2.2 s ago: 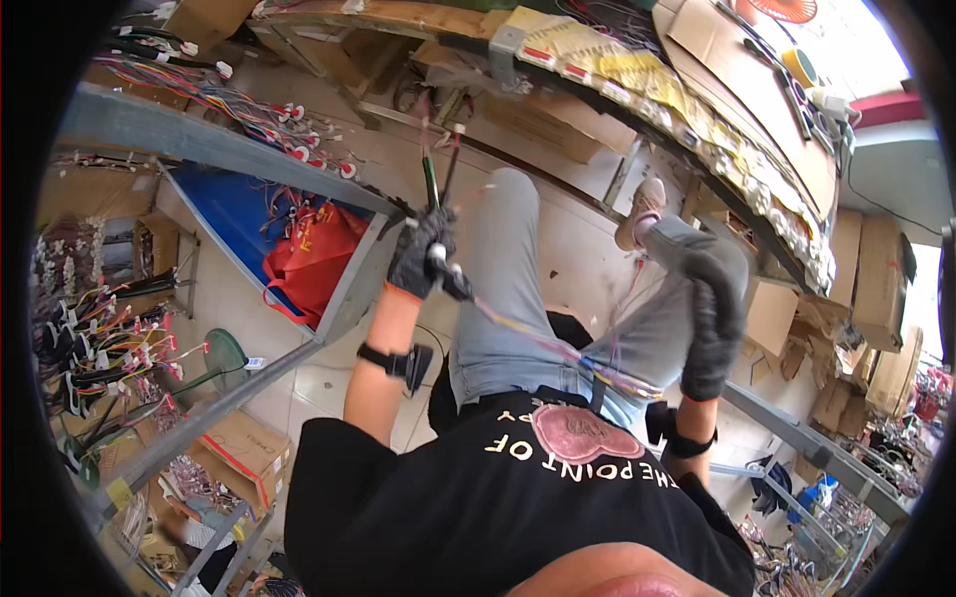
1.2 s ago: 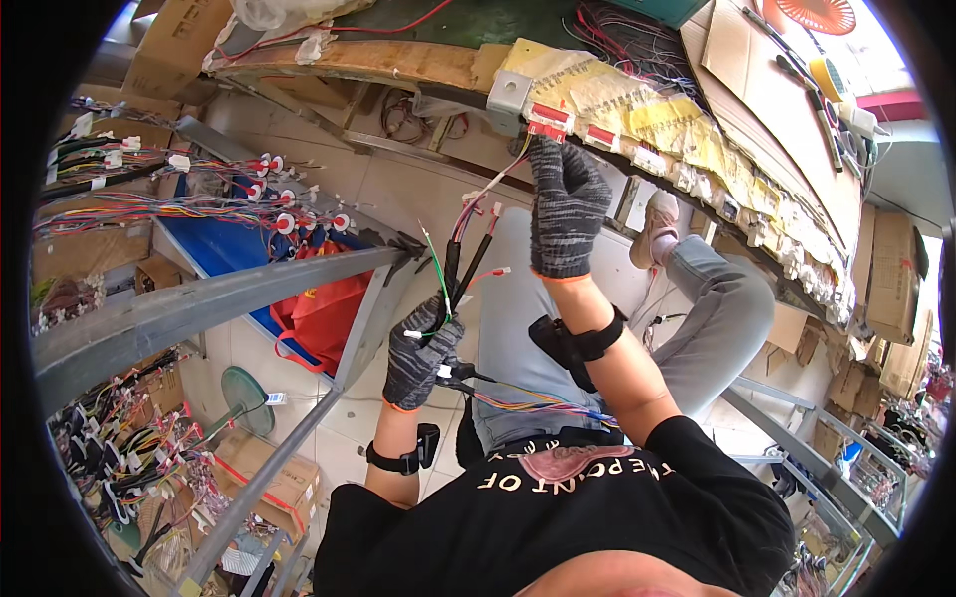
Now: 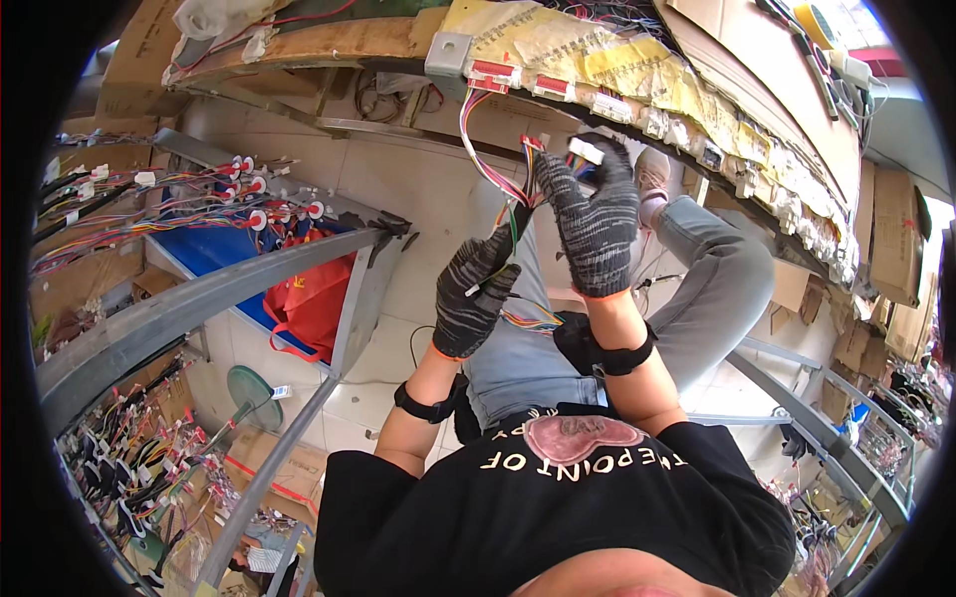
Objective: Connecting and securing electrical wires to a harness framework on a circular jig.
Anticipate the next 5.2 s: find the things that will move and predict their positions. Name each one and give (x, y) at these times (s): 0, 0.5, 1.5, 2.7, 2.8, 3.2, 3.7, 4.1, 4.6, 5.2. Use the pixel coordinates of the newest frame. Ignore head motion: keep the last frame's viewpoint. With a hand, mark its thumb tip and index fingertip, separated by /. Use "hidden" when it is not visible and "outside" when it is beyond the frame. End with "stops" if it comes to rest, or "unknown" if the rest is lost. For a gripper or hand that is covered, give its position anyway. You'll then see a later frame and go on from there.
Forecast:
multicolored wire harness: (496, 276) (502, 264) (502, 258) (520, 276) (515, 293) (548, 289) (550, 284) (554, 288) (562, 296) (561, 269)
left hand: (509, 274)/(506, 245) (516, 262)/(512, 237) (522, 251)/(521, 228) (530, 251)/(532, 227) (532, 252)/(539, 216) (562, 250)/(570, 213) (570, 247)/(578, 217) (570, 250)/(581, 219) (568, 255)/(589, 217) (613, 323)/(621, 307)
right hand: (540, 166)/(561, 149) (545, 152)/(543, 128) (553, 115)/(538, 111) (593, 117)/(562, 136) (612, 145)/(591, 157) (639, 171)/(622, 155) (633, 150)/(606, 159) (640, 150)/(614, 163) (653, 208)/(638, 186) (689, 174)/(667, 174)

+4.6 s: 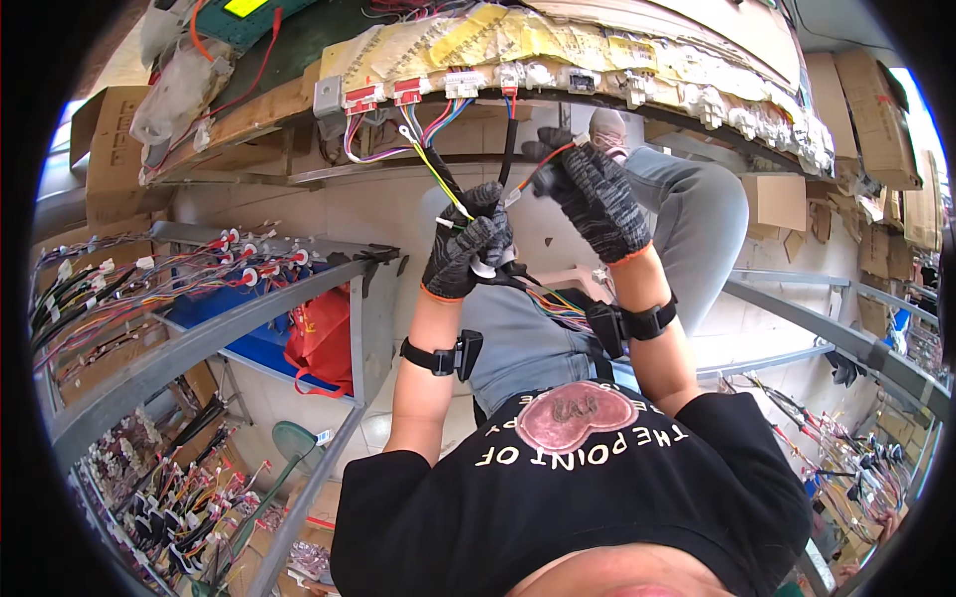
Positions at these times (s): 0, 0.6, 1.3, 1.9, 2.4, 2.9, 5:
multicolored wire harness: (496, 269) (512, 248) (570, 224) (560, 204) (626, 241) (605, 240) (664, 211)
left hand: (486, 229)/(499, 188) (597, 288)/(602, 271) (623, 234)/(652, 227) (608, 302)/(625, 272) (647, 272)/(657, 254) (646, 262)/(634, 256) (690, 159)/(694, 131)
right hand: (559, 158)/(541, 143) (574, 111)/(558, 121) (651, 207)/(640, 200) (618, 120)/(606, 120) (657, 349)/(645, 316) (595, 308)/(592, 303) (749, 253)/(732, 234)

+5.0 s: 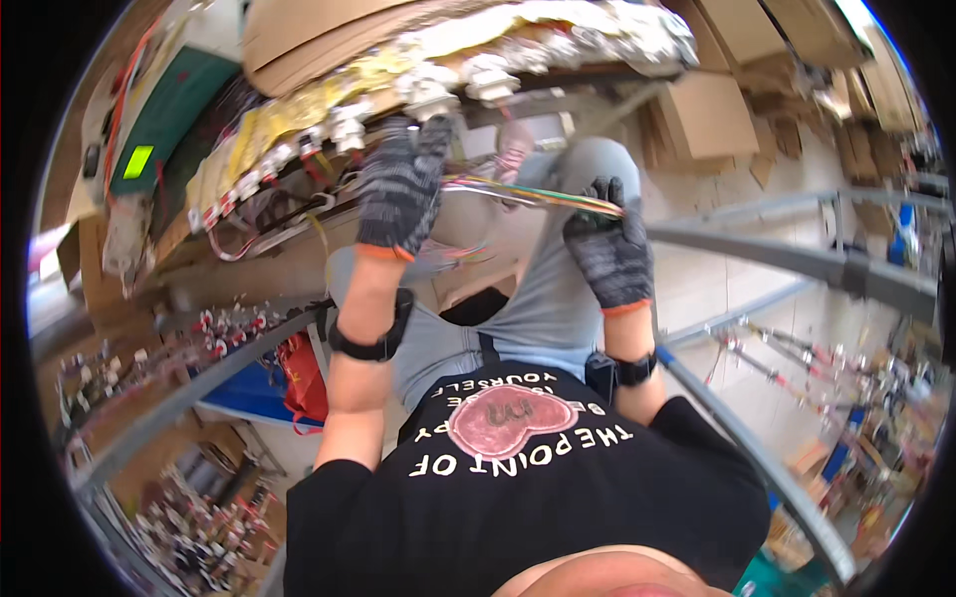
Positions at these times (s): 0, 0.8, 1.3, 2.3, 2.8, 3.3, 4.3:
multicolored wire harness: (463, 201) (440, 217) (400, 192) (506, 178) (484, 276) (507, 260) (474, 193)
left hand: (450, 141)/(439, 112) (546, 184)/(544, 176) (501, 124)/(511, 140) (654, 235)/(657, 176) (632, 161)/(635, 161) (675, 220)/(666, 219) (582, 209)/(594, 211)
right hand: (625, 202)/(596, 188) (568, 156)/(572, 130) (546, 111)/(559, 86) (613, 219)/(605, 204) (688, 220)/(677, 225) (462, 340)/(448, 318) (683, 97)/(682, 101)

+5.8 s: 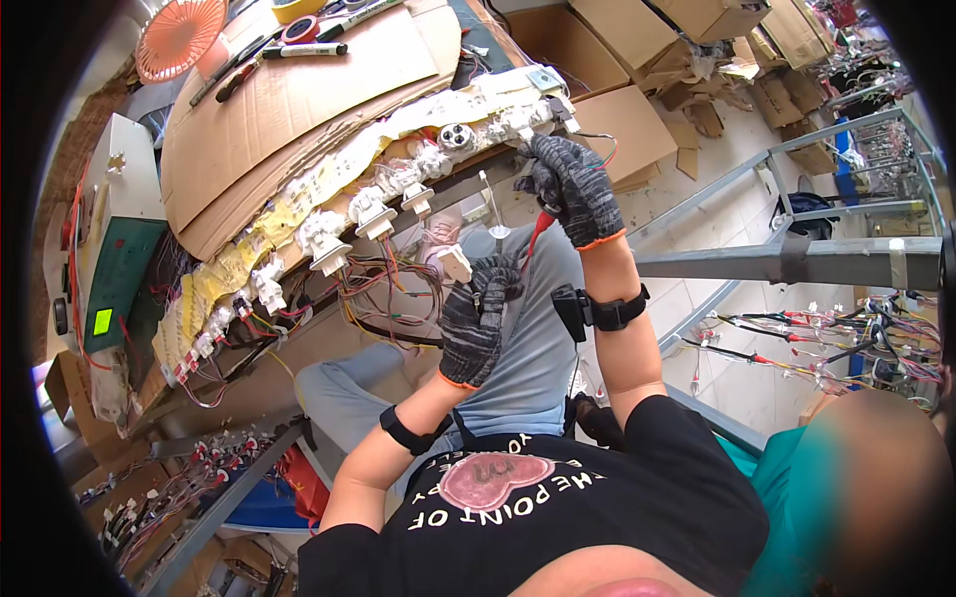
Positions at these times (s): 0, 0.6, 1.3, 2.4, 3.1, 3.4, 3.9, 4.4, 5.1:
multicolored wire harness: (396, 296) (387, 302) (387, 295) (365, 309) (369, 305) (375, 303) (377, 309) (377, 300) (348, 327)
left hand: (501, 284)/(512, 271) (508, 265)/(516, 255) (508, 267)/(523, 264) (462, 253)/(441, 216) (488, 239)/(483, 201) (497, 245)/(484, 202) (506, 264)/(479, 219) (334, 398)/(314, 389) (259, 334)/(258, 332)
right hand: (543, 147)/(525, 155) (513, 163)/(507, 158) (511, 146)/(508, 157) (461, 173)/(460, 188) (494, 134)/(490, 130) (493, 137)/(494, 111) (463, 141)/(452, 107) (452, 131)/(474, 124) (493, 115)/(480, 87)

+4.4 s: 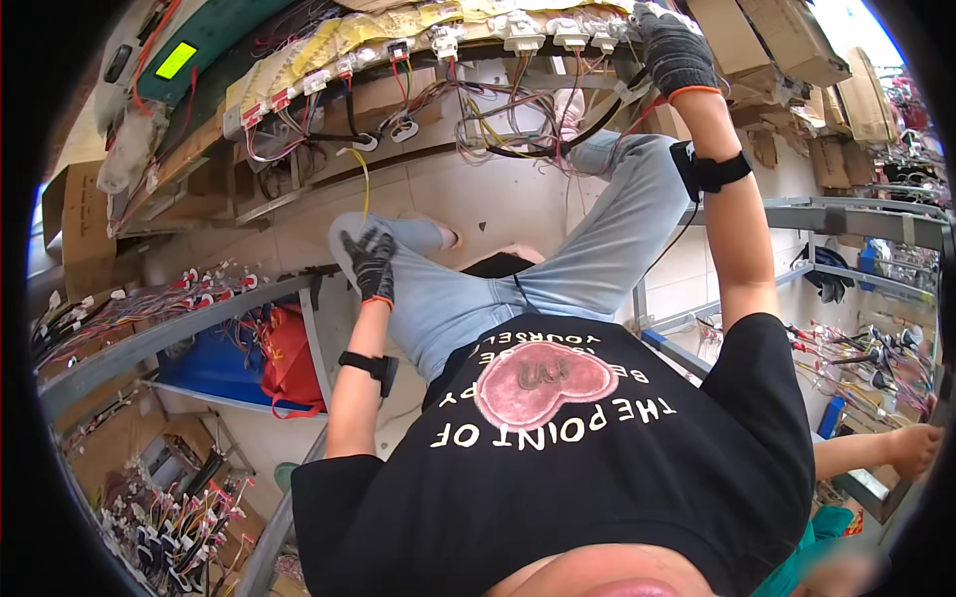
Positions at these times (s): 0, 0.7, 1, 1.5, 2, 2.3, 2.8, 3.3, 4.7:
multicolored wire harness: (500, 127) (467, 129) (473, 117) (469, 113) (465, 120) (486, 124) (469, 124) stops
left hand: (381, 236)/(361, 222) (377, 101)/(374, 102) (386, 95)/(384, 101) (386, 105)/(381, 99) (379, 135)/(357, 113) (296, 161)/(279, 160) (330, 110)/(331, 101) (340, 111)/(342, 104) (296, 126)/(299, 122)
right hand: (636, 22)/(648, 27) (656, 32)/(652, 11) (662, 38)/(656, 11) (654, 38)/(647, 7) (663, 38)/(655, 11) (669, 51)/(652, 15) (674, 43)/(658, 12) (674, 50)/(662, 20) (674, 59)/(659, 22)

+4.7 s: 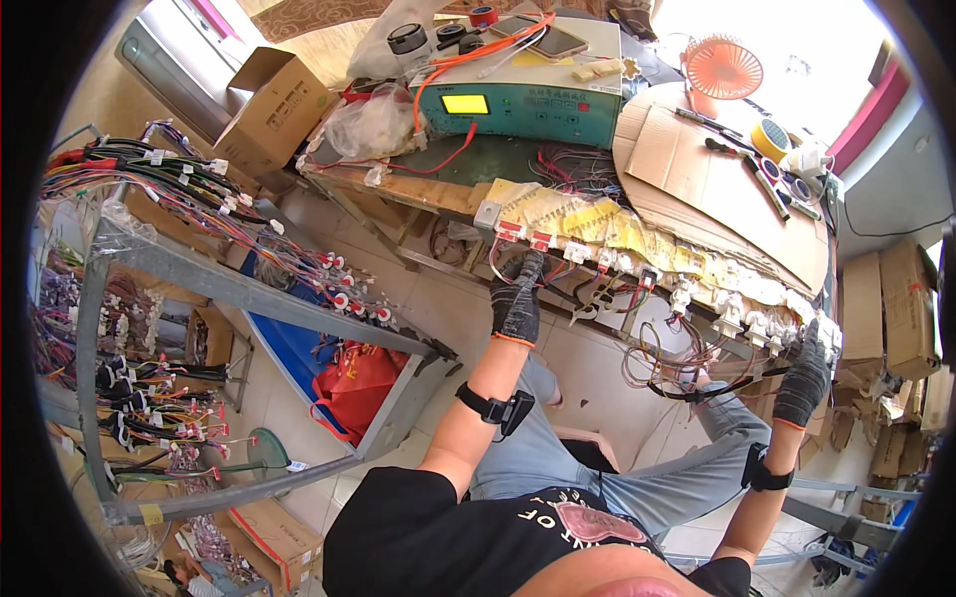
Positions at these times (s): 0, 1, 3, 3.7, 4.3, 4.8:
multicolored wire harness: (654, 354) (731, 399) (650, 365) (647, 348) (634, 381) (645, 380)
black and white marker pen: (766, 187) (745, 172) (702, 295) (785, 267) stops
left hand: (533, 254)/(535, 251) (744, 164)/(754, 149) (632, 325)/(637, 303) (505, 302)/(526, 281) (437, 431)/(450, 425) (582, 423)/(578, 408)
right hand: (812, 357)/(818, 320) (753, 469)/(775, 448) (662, 281)/(675, 293) (604, 385)/(602, 370) (813, 324)/(830, 309) (888, 401)/(899, 366)

